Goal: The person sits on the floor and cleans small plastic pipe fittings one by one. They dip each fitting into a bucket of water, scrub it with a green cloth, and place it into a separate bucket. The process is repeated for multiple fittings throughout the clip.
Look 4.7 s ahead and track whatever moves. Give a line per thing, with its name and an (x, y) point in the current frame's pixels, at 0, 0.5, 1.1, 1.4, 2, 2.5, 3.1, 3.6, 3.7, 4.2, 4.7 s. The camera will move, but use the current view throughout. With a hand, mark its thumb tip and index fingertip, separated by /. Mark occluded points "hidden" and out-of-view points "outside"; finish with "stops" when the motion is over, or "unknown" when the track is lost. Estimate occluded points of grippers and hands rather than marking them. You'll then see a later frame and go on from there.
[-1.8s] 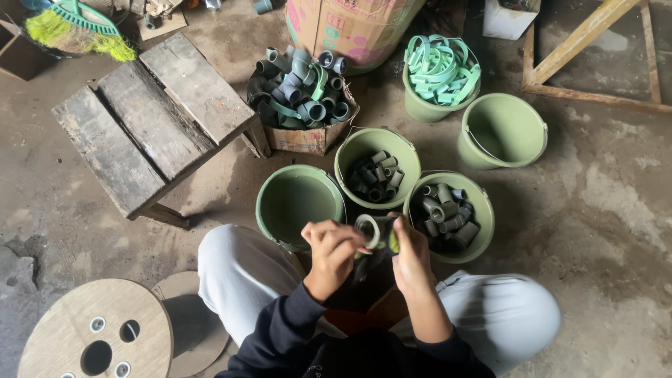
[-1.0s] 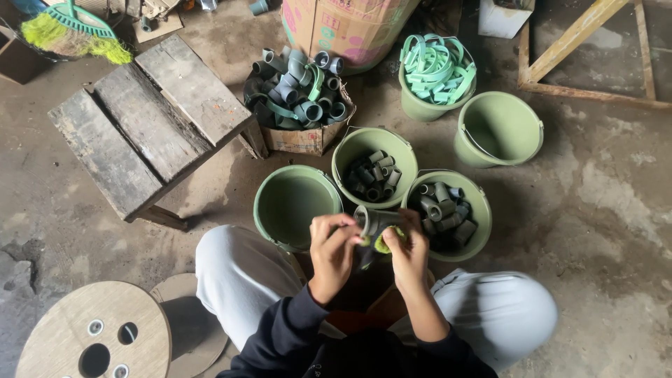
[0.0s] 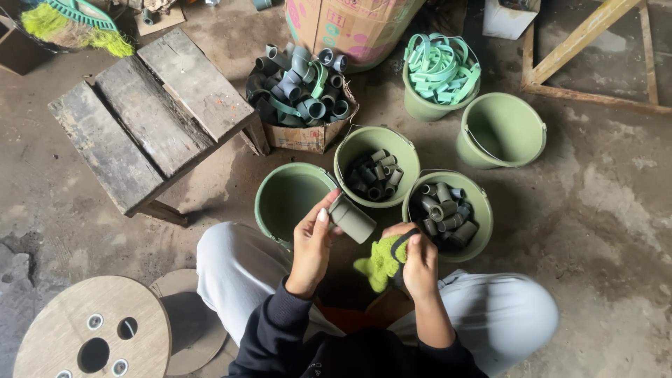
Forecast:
grey plastic pipe fitting: (352, 218) (355, 211) (369, 220) (376, 222) (363, 227) (365, 236) (370, 241) stops
lime green cloth: (384, 260) (406, 225) (368, 256) (383, 252) (375, 258) (377, 261) (388, 265) (366, 261) (366, 262) (382, 264) (375, 257)
left hand: (324, 213)/(335, 196) (325, 202)/(352, 200) (349, 216)/(342, 193) (354, 220)/(360, 213) (343, 211)/(355, 233) (339, 216)/(372, 229) (344, 223)/(378, 240) (356, 243)/(354, 247) (353, 240)/(350, 249) (352, 242)/(346, 268) (348, 229)/(346, 233)
right hand: (419, 234)/(383, 235) (415, 222)/(422, 205) (367, 234)/(369, 232) (372, 239)/(375, 233) (378, 239)/(378, 241) (381, 243)/(387, 246) (375, 258)/(408, 244) (370, 261)/(389, 233) (371, 259)/(389, 232) (376, 257)/(387, 236) (377, 254)/(394, 233)

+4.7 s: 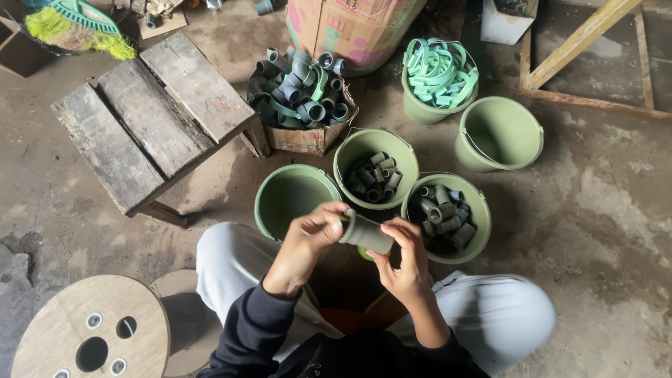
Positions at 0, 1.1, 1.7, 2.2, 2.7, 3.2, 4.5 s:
grey plastic pipe fitting: (366, 233) (378, 231) (373, 227) (366, 223) (370, 222) (365, 222) (370, 215)
lime green cloth: (369, 251) (400, 243) (381, 256) (383, 245) (389, 240) (381, 243) (419, 220)
left hand: (341, 223)/(340, 228) (355, 223)/(354, 211) (347, 218)/(348, 211) (340, 212)/(341, 207) (341, 212)/(342, 207) (339, 215)/(338, 207) (363, 240)/(343, 216)
right hand: (370, 248)/(387, 227) (383, 247)/(402, 218) (379, 235)/(390, 219) (372, 236)/(385, 215) (368, 240)/(390, 208) (375, 250)/(398, 203) (450, 217)/(470, 204)

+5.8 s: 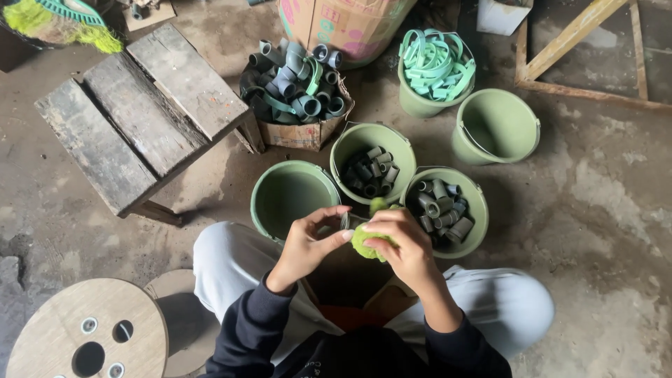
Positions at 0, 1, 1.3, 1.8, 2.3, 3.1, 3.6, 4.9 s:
grey plastic pipe fitting: (354, 223) (387, 214) (415, 193) (447, 183) stops
lime green cloth: (373, 236) (375, 269) (398, 253) (442, 229) (420, 216) (345, 224) (365, 229) (371, 219)
left hand: (355, 236)/(350, 207) (378, 232)/(375, 202) (409, 205)/(400, 191) (445, 192)/(445, 188) (411, 227)/(405, 213) (353, 242)/(359, 229) (364, 242)/(356, 233) (368, 234)/(362, 220)
right hand: (362, 239)/(362, 226) (395, 250)/(384, 251) (417, 218)/(403, 223) (475, 215)/(459, 215) (422, 221)/(439, 202) (371, 250)/(358, 218) (369, 217)/(369, 216) (380, 207)/(381, 209)

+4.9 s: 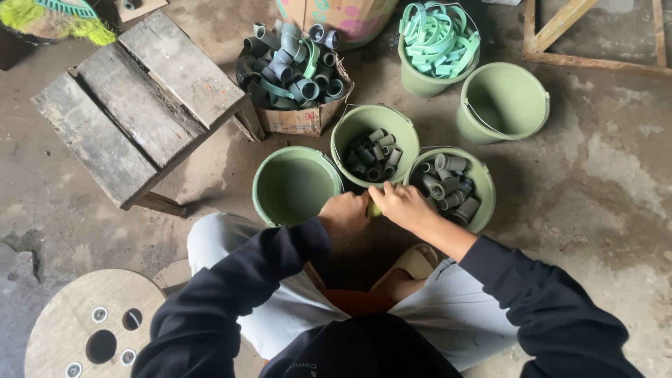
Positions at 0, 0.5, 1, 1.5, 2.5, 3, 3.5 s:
lime green cloth: (373, 207) (362, 212) (356, 176) (357, 192) (356, 217) (378, 250) (382, 225)
left hand: (371, 222)/(365, 208) (366, 200)/(372, 189) (366, 186)/(366, 182) (382, 191)/(366, 162) (341, 184)/(364, 196) (412, 285)/(400, 278) (393, 253)/(388, 246)
right hand: (382, 194)/(383, 196) (369, 225)/(369, 221) (379, 217)/(407, 178) (386, 193)/(381, 184) (385, 208)/(372, 233) (344, 219)/(356, 233) (377, 183)/(369, 185)

